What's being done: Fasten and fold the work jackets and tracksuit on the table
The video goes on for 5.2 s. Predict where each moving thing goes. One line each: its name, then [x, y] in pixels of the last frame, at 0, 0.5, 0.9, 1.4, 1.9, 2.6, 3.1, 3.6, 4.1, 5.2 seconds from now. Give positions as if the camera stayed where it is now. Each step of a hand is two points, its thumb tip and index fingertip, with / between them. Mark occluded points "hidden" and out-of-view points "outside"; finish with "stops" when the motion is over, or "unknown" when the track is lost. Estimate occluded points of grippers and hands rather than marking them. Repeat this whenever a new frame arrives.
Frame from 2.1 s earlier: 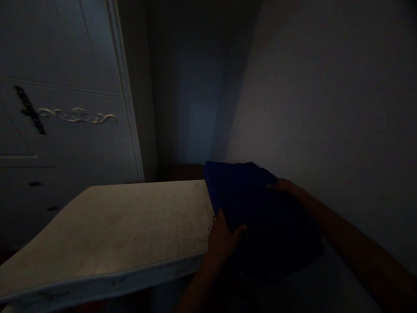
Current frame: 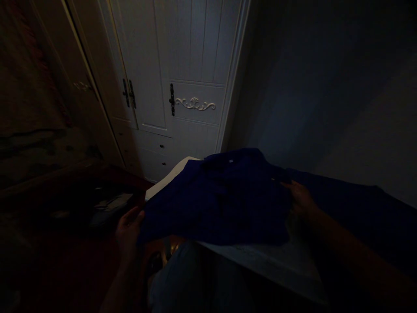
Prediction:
blue work jacket with neon stripes: [218, 200] [208, 202] [207, 203] [237, 206] [215, 203] [212, 204] [211, 207] stops
left hand: [145, 211]/[139, 208] [172, 233]/[167, 234] [173, 206]/[167, 198] [194, 191]/[191, 181] [182, 177]/[181, 172] [197, 235]/[194, 236] [206, 237]/[203, 236] [212, 242]/[209, 241] [219, 240]/[218, 249] [218, 238]/[220, 250]

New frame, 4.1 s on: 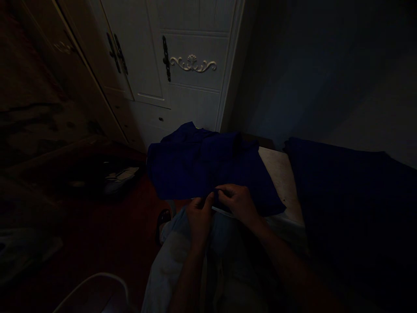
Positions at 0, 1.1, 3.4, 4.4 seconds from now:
right hand: [218, 191]/[213, 189] [217, 189]/[215, 190] [218, 171]/[217, 171] [220, 169]/[218, 167]

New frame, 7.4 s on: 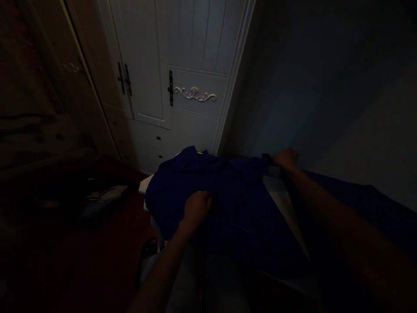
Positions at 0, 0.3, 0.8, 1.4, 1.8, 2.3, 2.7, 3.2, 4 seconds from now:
blue work jacket with neon stripes: [222, 202] [217, 209] [216, 208] [217, 208] [217, 208] [217, 209] [218, 209] stops
left hand: [210, 197]/[210, 201] [209, 205]/[210, 209] [221, 209]/[216, 200] [214, 198]/[217, 201] [214, 199]/[216, 201] [215, 198]/[216, 200] [214, 198]/[216, 199] [213, 198]/[216, 199] [198, 199]/[191, 212]
right hand: [272, 153]/[281, 147] [216, 193]/[218, 187] [221, 198]/[217, 198] [220, 199]/[218, 200] [221, 199]/[217, 199] [216, 197]/[217, 199] [220, 199]/[219, 204] [219, 196]/[216, 195] [245, 201]/[248, 206]

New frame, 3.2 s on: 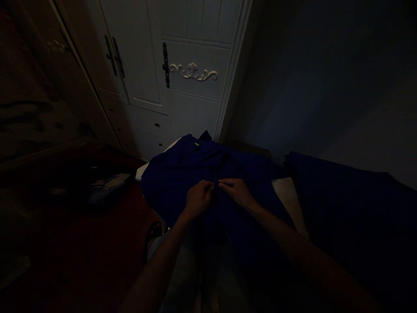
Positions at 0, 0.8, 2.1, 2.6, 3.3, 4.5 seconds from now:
left hand: [212, 186]/[216, 187] [196, 187]/[189, 200] [220, 184]/[218, 182] [216, 179]/[218, 179] [210, 180]/[218, 180] [183, 151]/[176, 143]
right hand: [219, 184]/[215, 183] [246, 189]/[249, 193] [224, 179]/[220, 180] [221, 180]/[219, 182] [223, 174]/[219, 172] [228, 169]/[222, 169]

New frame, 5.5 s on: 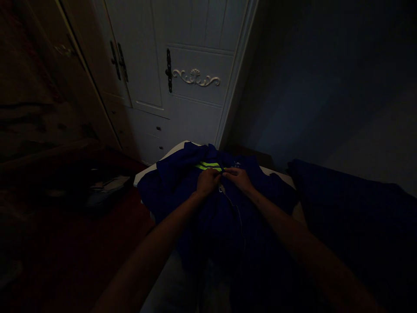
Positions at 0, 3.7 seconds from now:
blue work jacket with neon stripes: [218, 209] [167, 193]
left hand: [220, 175]/[221, 175] [127, 253]/[156, 215]
right hand: [223, 173]/[222, 172] [230, 139]/[238, 138]

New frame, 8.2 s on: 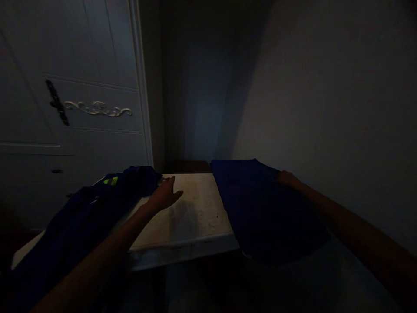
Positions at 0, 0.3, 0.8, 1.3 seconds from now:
blue work jacket with neon stripes: [264, 209] hidden [241, 208] [239, 204]
left hand: [182, 191]/[176, 178] [202, 165]/[205, 171] [184, 205]/[179, 191] [180, 200]/[181, 199]
right hand: [268, 176]/[276, 178] [221, 152]/[220, 150] [227, 208]/[218, 189] [264, 172]/[264, 171]

